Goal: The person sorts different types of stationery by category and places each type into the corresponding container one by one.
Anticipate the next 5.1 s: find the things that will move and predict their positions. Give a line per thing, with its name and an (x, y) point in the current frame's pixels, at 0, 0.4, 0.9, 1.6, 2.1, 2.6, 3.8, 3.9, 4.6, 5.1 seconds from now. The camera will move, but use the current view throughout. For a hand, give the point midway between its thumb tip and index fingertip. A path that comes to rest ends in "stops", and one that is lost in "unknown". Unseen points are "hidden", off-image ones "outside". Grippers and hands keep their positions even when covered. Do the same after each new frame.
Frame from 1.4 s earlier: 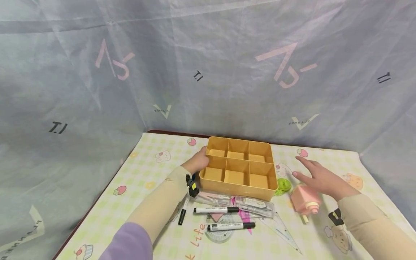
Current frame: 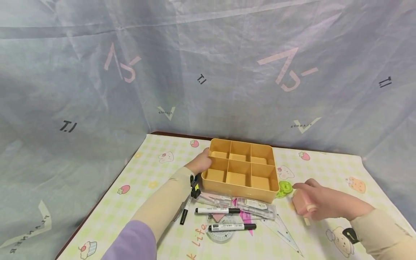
pink crank pencil sharpener: (304, 203) (303, 200) (298, 179) (269, 168) (263, 173) (259, 174) (258, 174) (258, 175) (263, 176) (263, 176)
right hand: (304, 203) (305, 200) (299, 177) (269, 167) (262, 172) (257, 176) (257, 175) (257, 176) (282, 154) (281, 190)

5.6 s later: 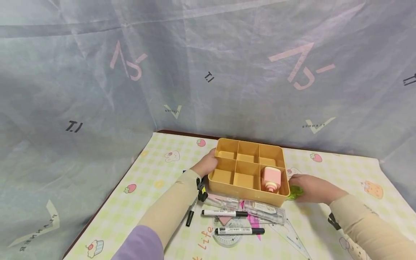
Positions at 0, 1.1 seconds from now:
green correction tape: (296, 192) (277, 143)
right hand: (292, 195) (277, 148)

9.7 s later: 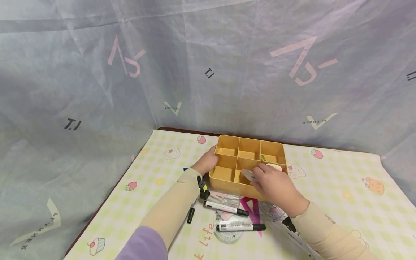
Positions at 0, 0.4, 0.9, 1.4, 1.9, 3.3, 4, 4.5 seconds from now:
long clear set square: (294, 236) (294, 236) (294, 236) (294, 236) (294, 236) (296, 235) (311, 209) (287, 167)
right hand: (255, 181) (246, 181) (240, 183) (247, 179) (276, 194) (293, 227) (303, 204) (286, 165)

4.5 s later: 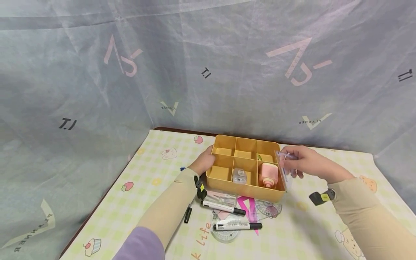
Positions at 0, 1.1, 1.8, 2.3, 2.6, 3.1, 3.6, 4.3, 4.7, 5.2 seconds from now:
long clear set square: (283, 166) (255, 151) stops
clear triangle ruler: (263, 210) (263, 210) (263, 210) (263, 210) (263, 210) (263, 210) (261, 211) (261, 212) (264, 208) (266, 193)
right hand: (282, 165) (261, 148) (256, 155) (257, 150) (270, 148) (267, 186) (261, 211) (259, 212) (267, 210) (263, 198)

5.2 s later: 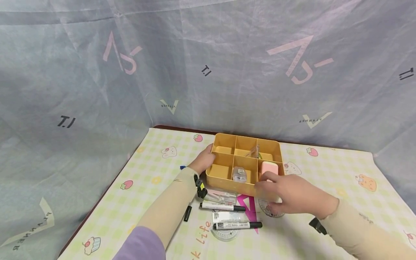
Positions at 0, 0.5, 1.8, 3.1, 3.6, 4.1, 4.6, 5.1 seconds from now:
clear triangle ruler: (266, 192) (264, 153) (254, 152) (247, 152) stops
white marker with black cap: (237, 225) (237, 225) (237, 225) (237, 225) (237, 225) (237, 225) (237, 225) (240, 214)
right hand: (263, 197) (262, 151) (257, 156) (255, 156) (261, 165) (263, 199) (259, 228) (256, 209)

